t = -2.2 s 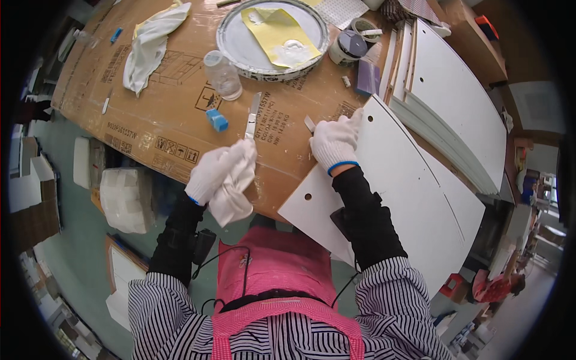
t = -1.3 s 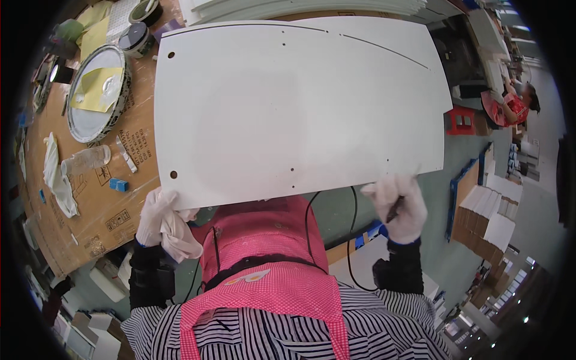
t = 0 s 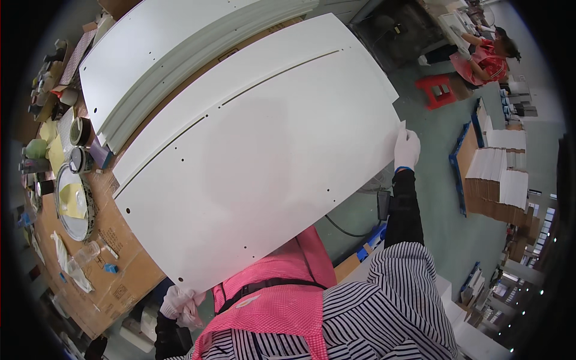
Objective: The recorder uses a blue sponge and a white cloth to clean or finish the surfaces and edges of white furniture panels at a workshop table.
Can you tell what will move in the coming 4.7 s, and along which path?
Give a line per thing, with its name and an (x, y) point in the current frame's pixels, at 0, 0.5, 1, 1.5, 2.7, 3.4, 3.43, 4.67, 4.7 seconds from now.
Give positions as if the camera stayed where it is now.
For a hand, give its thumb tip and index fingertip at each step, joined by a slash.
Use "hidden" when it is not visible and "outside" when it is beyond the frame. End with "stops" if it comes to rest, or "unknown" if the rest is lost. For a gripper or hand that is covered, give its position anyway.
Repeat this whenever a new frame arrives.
white grooved furniture panel: (252, 166) (224, 157) (226, 155) (237, 132) (255, 137) (257, 140) stops
crumpled white cloth: (189, 308) (166, 301) (175, 204) (185, 144) (197, 149) stops
small metal scraper blade: (402, 125) (305, 116) (227, 190) (301, 103) (307, 130) (321, 111) (322, 110) (315, 186) (312, 191)
left hand: (191, 290)/(195, 288) (171, 282)/(172, 283) (171, 194)/(166, 186) (177, 117)/(162, 110) (188, 131)/(180, 121) (183, 128)/(179, 122) stops
right hand: (403, 127)/(403, 131) (308, 121)/(308, 108) (243, 190)/(246, 188) (287, 129)/(283, 123) (312, 140)/(310, 127) (318, 130)/(315, 118) (321, 126)/(319, 116) (321, 193)/(315, 179) (320, 195)/(313, 182)

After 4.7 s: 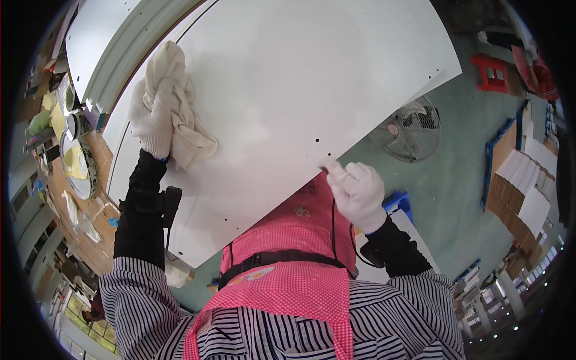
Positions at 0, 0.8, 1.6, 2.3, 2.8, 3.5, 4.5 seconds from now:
white grooved furniture panel: (265, 98) (268, 86) (267, 73) (274, 71) (266, 72) (266, 71) (259, 67)
small metal scraper blade: (324, 169) (315, 96) hidden hidden hidden outside hidden
left hand: (164, 83)/(161, 76) (162, 93)/(162, 82) (176, 101)/(170, 86) (173, 92)/(166, 83) (178, 98)/(169, 89) stops
right hand: (334, 176)/(327, 159) (348, 92)/(343, 83) outside (474, 77)/(478, 72) outside outside outside

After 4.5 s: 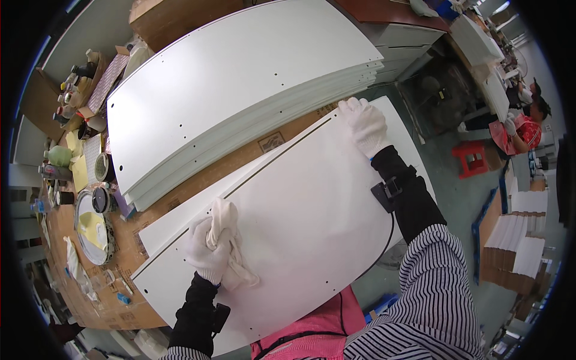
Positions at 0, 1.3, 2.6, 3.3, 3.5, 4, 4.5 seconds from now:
small metal scraper blade: hidden (317, 119) (349, 100) (344, 102) (354, 101) (337, 99) (325, 110)
right hand: (348, 115)/(344, 105) (329, 121)/(325, 112) (350, 102)/(355, 104) (345, 109)/(351, 107) (353, 106)/(356, 99) (336, 111)/(335, 102) (308, 125)/(309, 118)

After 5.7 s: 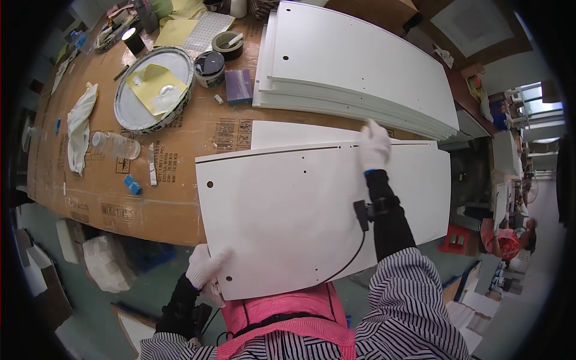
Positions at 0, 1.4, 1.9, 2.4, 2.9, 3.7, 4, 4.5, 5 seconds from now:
white grooved furniture panel: (328, 211) (328, 211) (329, 205) (334, 197) (326, 197) (328, 193) (321, 191) (335, 181) (345, 193)
crumpled white cloth: (212, 290) (225, 283) (220, 276) (219, 264) (216, 257) (197, 255) (190, 254) (188, 259) (199, 264)
small metal scraper blade: hidden hidden hidden (355, 175) (365, 203) (377, 241) (417, 228) hidden hidden
left hand: (224, 252)/(221, 250) (245, 243)/(238, 247) (242, 236)/(240, 236) (238, 211)/(241, 217) (230, 202)/(239, 216) (202, 202)/(208, 195) (200, 197)/(208, 198) (191, 195)/(196, 200) (207, 201)/(203, 218)
right hand: (348, 128)/(352, 120) (208, 165)/(204, 151) (251, 158)/(249, 140) (350, 184)/(352, 170) (247, 262)/(236, 255) (375, 250)/(378, 239) (409, 237)/(411, 234) (442, 230)/(444, 225) (392, 225)/(395, 216)

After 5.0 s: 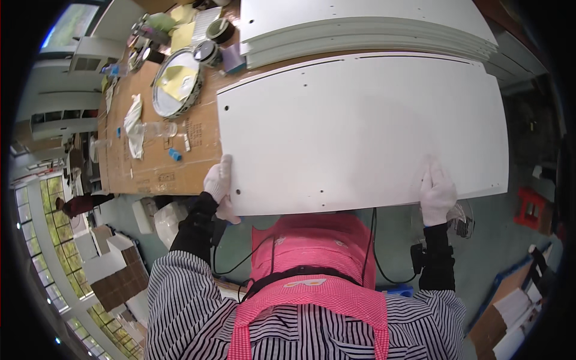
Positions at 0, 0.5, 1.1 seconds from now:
crumpled white cloth: (227, 211) (216, 212) (191, 194)
left hand: (228, 154)/(234, 171) (199, 183)/(220, 188) (177, 178)/(185, 175)
right hand: (428, 171)/(432, 158) (224, 199)/(219, 190) (181, 160)/(184, 150)

